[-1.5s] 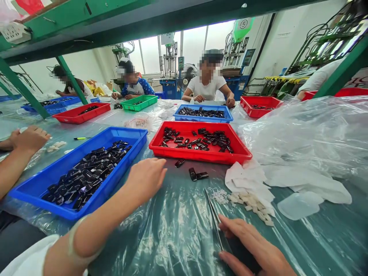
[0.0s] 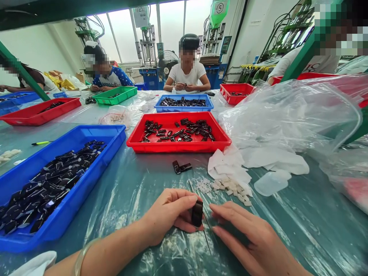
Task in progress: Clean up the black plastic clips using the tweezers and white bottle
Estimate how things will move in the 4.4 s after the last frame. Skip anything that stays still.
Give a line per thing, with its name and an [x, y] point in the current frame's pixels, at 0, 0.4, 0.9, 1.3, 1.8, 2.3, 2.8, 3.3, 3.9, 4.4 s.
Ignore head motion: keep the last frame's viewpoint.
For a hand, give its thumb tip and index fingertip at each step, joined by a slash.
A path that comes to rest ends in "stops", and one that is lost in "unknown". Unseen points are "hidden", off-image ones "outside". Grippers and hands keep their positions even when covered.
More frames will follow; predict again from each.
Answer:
black plastic clip: [197, 213] [195, 212] [194, 212] [202, 224] [212, 241] [214, 246] [214, 248] [213, 249] [213, 251] [214, 253]
small white plastic bottle: [272, 182] [272, 182] [273, 183] [272, 184] [237, 220] [233, 224] [231, 228] [234, 233] stops
left hand: [200, 197]/[204, 203] [200, 198]/[202, 203] [200, 204]/[200, 203] [211, 229]/[210, 219] [219, 258]/[225, 250] [220, 265]/[225, 257] [219, 266]/[227, 260] [218, 268]/[225, 258] [218, 269]/[227, 266] [219, 271]/[228, 266]
right hand: [221, 223]/[207, 211] [242, 202]/[239, 181] [263, 182]/[260, 169] [252, 190]/[253, 172] [247, 213]/[224, 199] [249, 223]/[220, 206] [250, 224]/[220, 212] [248, 225]/[220, 216] [252, 239]/[220, 221] [250, 239]/[220, 222]

